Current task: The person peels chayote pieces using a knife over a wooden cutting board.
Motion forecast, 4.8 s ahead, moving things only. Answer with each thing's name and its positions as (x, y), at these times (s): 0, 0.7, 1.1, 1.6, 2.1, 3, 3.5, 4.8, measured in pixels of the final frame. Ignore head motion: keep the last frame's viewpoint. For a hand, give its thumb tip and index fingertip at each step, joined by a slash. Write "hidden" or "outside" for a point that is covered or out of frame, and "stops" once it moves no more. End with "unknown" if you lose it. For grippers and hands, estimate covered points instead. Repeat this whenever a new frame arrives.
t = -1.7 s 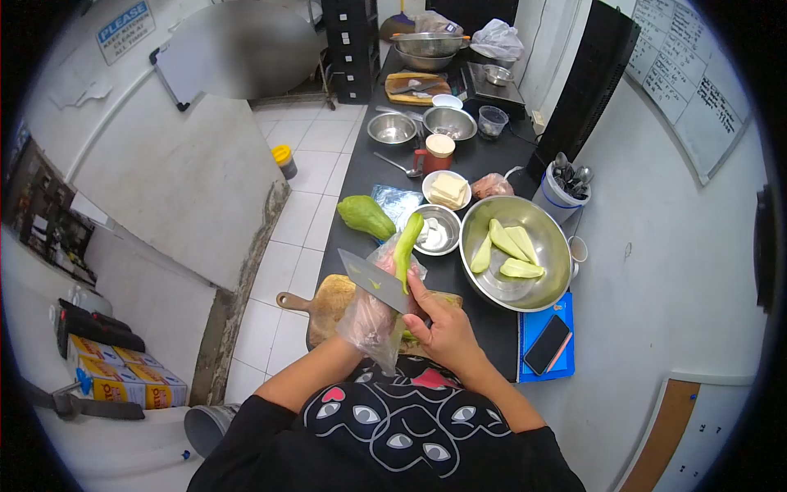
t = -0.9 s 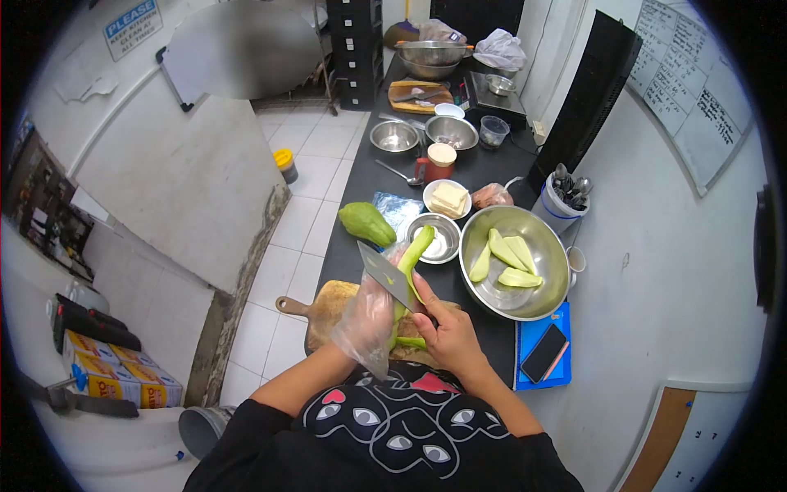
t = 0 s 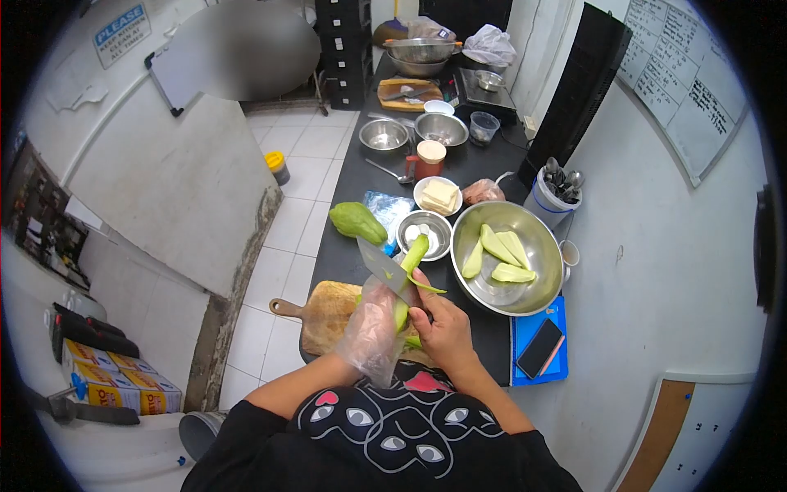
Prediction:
kitchen knife with black handle: (391, 276) (393, 272) (420, 275) (385, 303) (373, 297) (378, 281) (376, 294) (365, 287)
long green chayote wedge: (406, 280) (406, 287) (394, 289) (369, 252) (382, 262) (397, 279) (370, 262) (371, 260)
left hand: (396, 284)/(408, 274) (397, 284)/(407, 273) (384, 272)/(405, 269) (350, 247)/(382, 238) (364, 262)/(392, 252) (390, 290)/(404, 268) (352, 250)/(375, 249) (357, 263)/(374, 254)
right hand: (409, 310)/(417, 274) (408, 307)/(417, 271) (432, 299)/(418, 284) (410, 334)/(405, 303) (403, 327)/(402, 293) (402, 318)/(404, 276) (403, 324)/(401, 290) (392, 320)/(394, 277)

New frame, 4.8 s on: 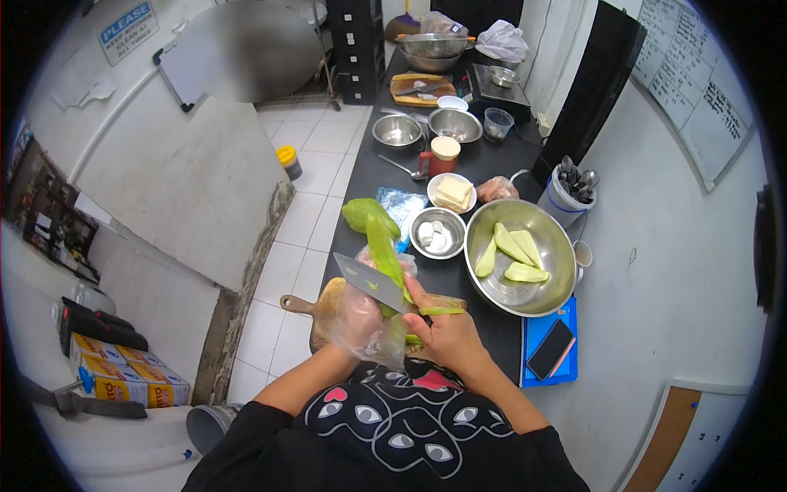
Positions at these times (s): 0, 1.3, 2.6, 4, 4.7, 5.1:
kitchen knife with black handle: (378, 287) (384, 288) (377, 281) (406, 286) (402, 289) (396, 297)
long green chayote wedge: (385, 260) (390, 266) (399, 290) (391, 295) (392, 289) (394, 283)
left hand: (370, 262)/(388, 253) (381, 262)/(391, 244) (386, 268)/(401, 262) (381, 274)/(399, 276) (380, 270)/(397, 266) (385, 268)/(400, 263)
right hand: (405, 321)/(408, 277) (411, 318)/(413, 286) (408, 316)/(418, 273) (422, 314)/(417, 303) (420, 318)/(418, 290) (421, 325)/(424, 296)

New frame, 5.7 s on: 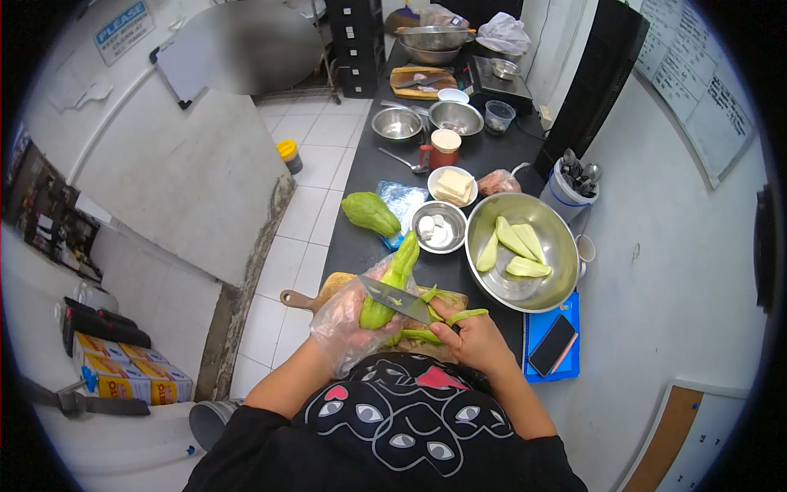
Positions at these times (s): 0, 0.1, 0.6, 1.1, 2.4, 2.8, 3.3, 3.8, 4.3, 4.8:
kitchen knife with black handle: (402, 303) (403, 299) (403, 283) (424, 274) (392, 306) (393, 298) (391, 309) (389, 317) (385, 313) (384, 307)
long green chayote wedge: (389, 284) (391, 284) (395, 295) (403, 282) (381, 261) (380, 260) (383, 263) (382, 264) (393, 270) (396, 271)
left hand: (382, 272)/(402, 273) (383, 272)/(404, 275) (386, 281)/(409, 288) (392, 281)/(399, 257) (371, 215)/(389, 208) (366, 223)/(386, 216) (376, 221)/(390, 216) (368, 219)/(382, 214) (378, 227)/(396, 222) (380, 234)/(399, 222)
right hand: (432, 328)/(431, 300) (433, 325)/(434, 295) (427, 313)/(421, 287) (404, 308)/(413, 278) (419, 331)/(422, 303) (416, 326)/(427, 296) (418, 335)/(427, 303) (416, 341)/(426, 307) (412, 338)/(421, 302) (410, 332)/(419, 297)

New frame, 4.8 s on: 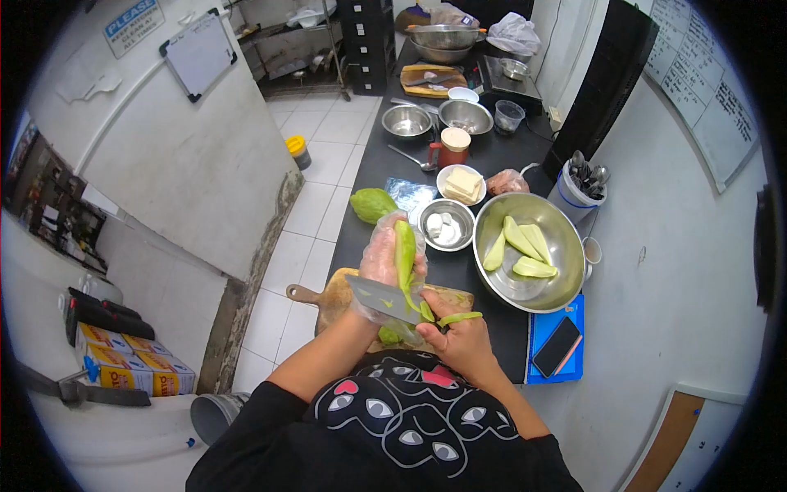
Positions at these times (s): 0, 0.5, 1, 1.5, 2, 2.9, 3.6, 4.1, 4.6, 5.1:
kitchen knife with black handle: (391, 303) (411, 297) (393, 315) (389, 308) (387, 300) (402, 306) (395, 320) (391, 321) stops
long green chayote wedge: (405, 267) (391, 266) (375, 259) (387, 261) (400, 270) (384, 277) (362, 262) (370, 265) stops
left hand: (389, 229)/(408, 218) (376, 219)/(402, 214) (364, 213)/(386, 206) (373, 218)/(395, 213) (381, 225)/(403, 222) (371, 221)/(392, 221) (355, 217)/(364, 205) (361, 215)/(376, 208) (370, 223)/(383, 214) (366, 221)/(376, 212)
right hand: (417, 328)/(426, 293) (428, 322)/(422, 300) (421, 339)/(422, 307) (413, 333)/(421, 296) (415, 325)/(422, 293) (421, 326)/(416, 305) (421, 342)/(421, 319) (417, 345)/(419, 314) stops

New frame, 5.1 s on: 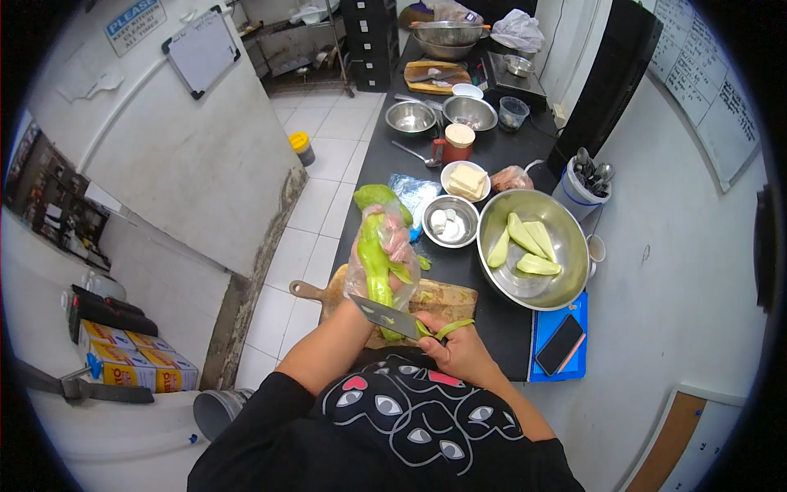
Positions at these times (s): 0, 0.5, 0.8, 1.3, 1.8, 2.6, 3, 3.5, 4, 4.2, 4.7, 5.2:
kitchen knife with black handle: (392, 319) (390, 298) (449, 271) (469, 258) (483, 237) (422, 258) (416, 261) (439, 258) (430, 268) (429, 267) (433, 274) (411, 264)
long green chayote wedge: (375, 263) (394, 276) (396, 263) (421, 292) (424, 294) (407, 288) (410, 295) (404, 296) (410, 292) (409, 289) (402, 299) (410, 290)
left hand: (369, 217)/(379, 208) (385, 228)/(400, 225) (361, 217)/(386, 209) (392, 264)/(404, 271) (379, 242)/(410, 258) (417, 258)/(432, 255) (426, 269)/(432, 251) (413, 288)/(428, 275) (412, 298)/(413, 276) (401, 299)/(405, 275) (407, 285)/(425, 277) (410, 264)/(420, 258)
right hand: (419, 343)/(418, 314) (416, 327)/(421, 296) (433, 304)/(425, 291) (447, 292)/(450, 286) (465, 285)/(463, 273) (433, 290)/(457, 254) (428, 294)/(450, 249) (448, 281)/(433, 277) (439, 291)/(434, 275) (440, 287)/(428, 281) (441, 284)/(428, 283) (421, 295)/(429, 260)

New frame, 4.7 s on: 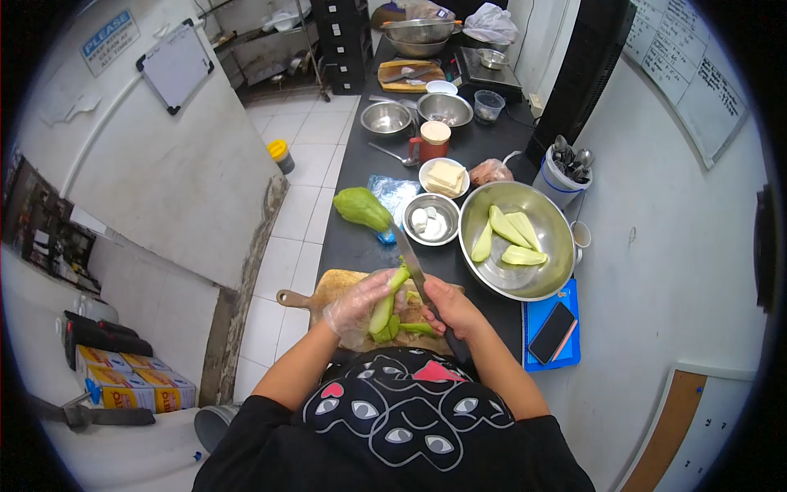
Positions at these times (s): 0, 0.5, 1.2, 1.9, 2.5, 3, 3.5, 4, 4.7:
kitchen knife with black handle: (416, 273) (393, 265) (408, 258) (397, 277) (397, 282) (401, 283) (419, 267) (423, 259) (405, 277)
long green chayote wedge: (386, 300) (394, 291) (399, 283) (378, 290) (378, 300) (391, 307) (397, 312) (408, 305) (396, 289)
left hand: (390, 286)/(408, 277) (390, 265)/(402, 259) (386, 261)/(398, 268) (361, 238)/(383, 236) (369, 249)/(387, 254) (383, 255)/(394, 260) (394, 270)/(410, 278) (401, 267)/(418, 271) (387, 261)/(402, 255)
right hand: (424, 283)/(412, 282) (405, 295)/(410, 260) (412, 280)/(411, 263) (411, 301)/(426, 278) (410, 304)/(425, 280) (412, 302)/(423, 289) (414, 294)/(418, 285) (417, 286)/(426, 273) (419, 301)/(436, 286)

